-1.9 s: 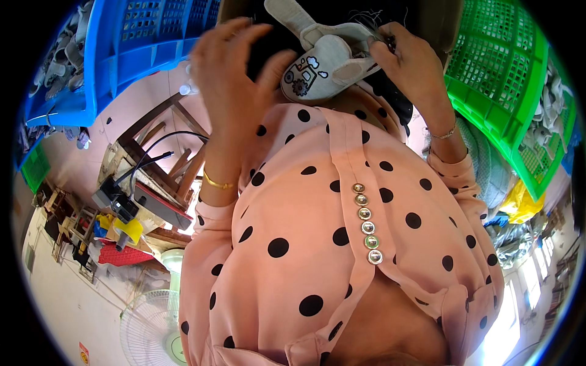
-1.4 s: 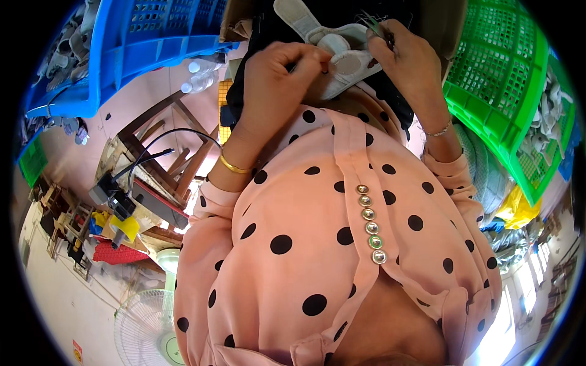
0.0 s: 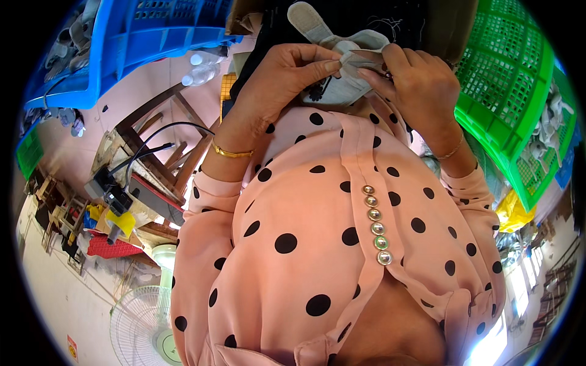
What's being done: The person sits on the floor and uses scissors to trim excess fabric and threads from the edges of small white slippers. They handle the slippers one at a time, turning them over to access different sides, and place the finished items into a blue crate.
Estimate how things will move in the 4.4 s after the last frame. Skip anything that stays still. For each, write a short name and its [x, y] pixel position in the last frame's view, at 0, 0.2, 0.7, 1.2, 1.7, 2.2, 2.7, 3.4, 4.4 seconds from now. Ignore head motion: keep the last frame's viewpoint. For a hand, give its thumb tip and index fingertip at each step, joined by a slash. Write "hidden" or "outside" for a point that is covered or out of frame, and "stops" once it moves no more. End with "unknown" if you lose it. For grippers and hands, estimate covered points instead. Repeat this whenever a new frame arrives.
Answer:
small white slipper with tractor print: [342, 71] [345, 73] [354, 74] [348, 73] [357, 70] [347, 74] [341, 71] [350, 58] [366, 78]
small thread-snipping scissors: [372, 60] [367, 60] [426, 12] [375, 73] [390, 63] [369, 66] [389, 58] [409, 76] [396, 52]
left hand: [336, 66]/[341, 62] [337, 68]/[343, 65] [338, 75]/[341, 71] [335, 71]/[339, 66] [346, 70]/[352, 59] [338, 61]/[338, 62] [296, 45]/[294, 37] [352, 104]/[364, 93] [349, 43]/[345, 41]
right hand: [362, 72]/[391, 64] [352, 73]/[378, 63] [426, 24]/[404, 41] [367, 87]/[394, 73] [376, 74]/[402, 74] [358, 81]/[395, 78] [365, 68]/[389, 63] [382, 79]/[379, 94] [369, 52]/[371, 41]

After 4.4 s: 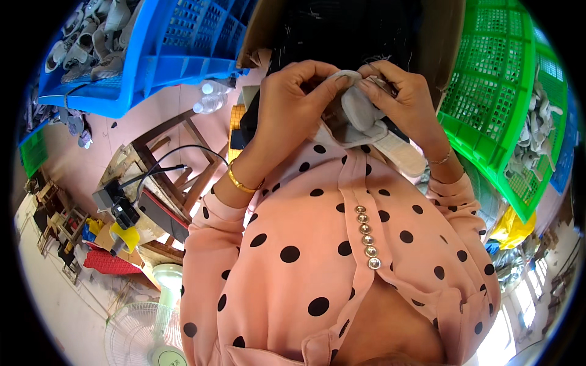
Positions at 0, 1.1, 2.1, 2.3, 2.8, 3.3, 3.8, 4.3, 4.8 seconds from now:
small white slipper with tractor print: [357, 110] [339, 147] [346, 142] [361, 113] [348, 94] [370, 107] [379, 100] [360, 110] [361, 110]
small thread-snipping scissors: [383, 85] [354, 110] [400, 76] [390, 84] [414, 98] [403, 71] [402, 77] [394, 77] [398, 78]
left hand: [342, 80]/[340, 78] [317, 117]/[322, 114] [336, 113]/[340, 110] [345, 72]/[347, 63] [334, 101]/[338, 64] [338, 93]/[355, 72] [371, 129]/[379, 110] [368, 90]/[376, 81] [363, 86]/[365, 80]
right hand: [359, 87]/[362, 77] [347, 120]/[377, 113] [368, 82]/[380, 74] [368, 86]/[378, 82] [387, 93]/[382, 99] [399, 82]/[404, 75] [398, 88]/[403, 84] [392, 88]/[393, 88] [390, 88]/[407, 84]

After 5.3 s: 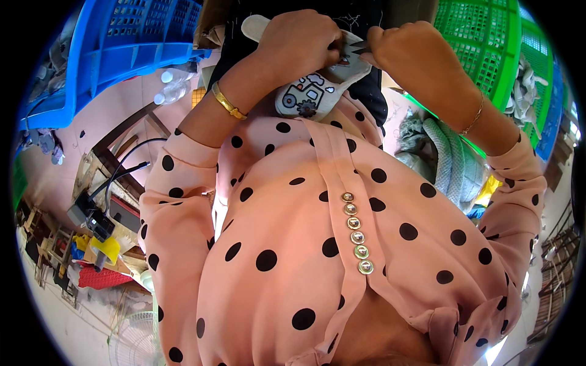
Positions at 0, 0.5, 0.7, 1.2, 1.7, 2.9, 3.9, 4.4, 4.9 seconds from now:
small white slipper with tractor print: [322, 82] [325, 85] [328, 86] [331, 87] [344, 76] outside outside stops
left hand: [329, 53]/[328, 47] [331, 53]/[332, 47] [331, 54]/[334, 47] [331, 58]/[335, 49] [309, 34]/[310, 25] [130, 200]/[112, 209] [150, 204]/[128, 233] [142, 181]/[112, 221] [196, 104]/[173, 91]
right hand: [369, 53]/[391, 44] [385, 51]/[384, 45] [392, 52]/[385, 49] [383, 55]/[382, 54] [368, 68]/[377, 63] outside outside outside outside

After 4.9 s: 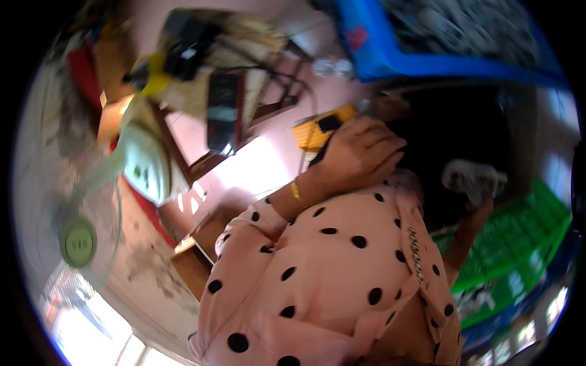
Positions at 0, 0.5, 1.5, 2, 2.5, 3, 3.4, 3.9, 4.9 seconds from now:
small white slipper with tractor print: [472, 179] [480, 175] [493, 184] [477, 209] [435, 204] [425, 203] stops
small thread-snipping scissors: hidden [496, 193] [494, 230] [484, 234] [449, 214] [444, 211] [437, 207] [437, 213] [438, 217]
left hand: [395, 156]/[404, 143] [450, 189]/[467, 187] [483, 195]/[489, 185] [483, 197]/[497, 198] [437, 194]/[447, 195] [436, 193]/[439, 192] [438, 193]/[440, 192] [435, 193]/[440, 190] [438, 198]/[446, 199]
right hand: [481, 194]/[481, 187] [489, 189]/[495, 187] [487, 209]/[505, 203] [474, 219]/[490, 207] [440, 209]/[445, 202] [440, 214]/[444, 220] [435, 210]/[435, 219] [436, 214]/[430, 217] [431, 209]/[429, 208]

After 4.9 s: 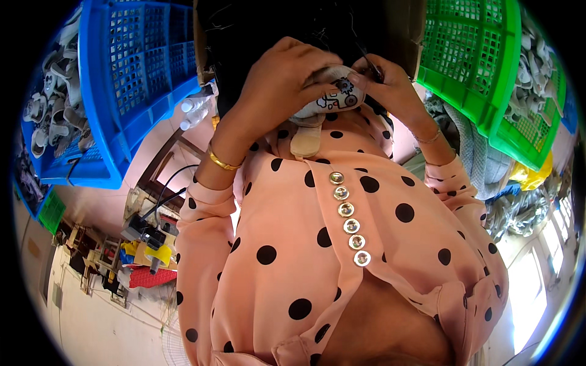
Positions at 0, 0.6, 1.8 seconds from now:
small white slipper with tractor print: [325, 91] [320, 84] [335, 19]
small thread-snipping scissors: [372, 68] [382, 57] [455, 68]
left hand: [323, 71]/[330, 58] [205, 72]/[203, 52] [292, 67]/[278, 38]
right hand: [348, 78]/[353, 75] [360, 69]/[362, 74] [420, 54]/[420, 47]

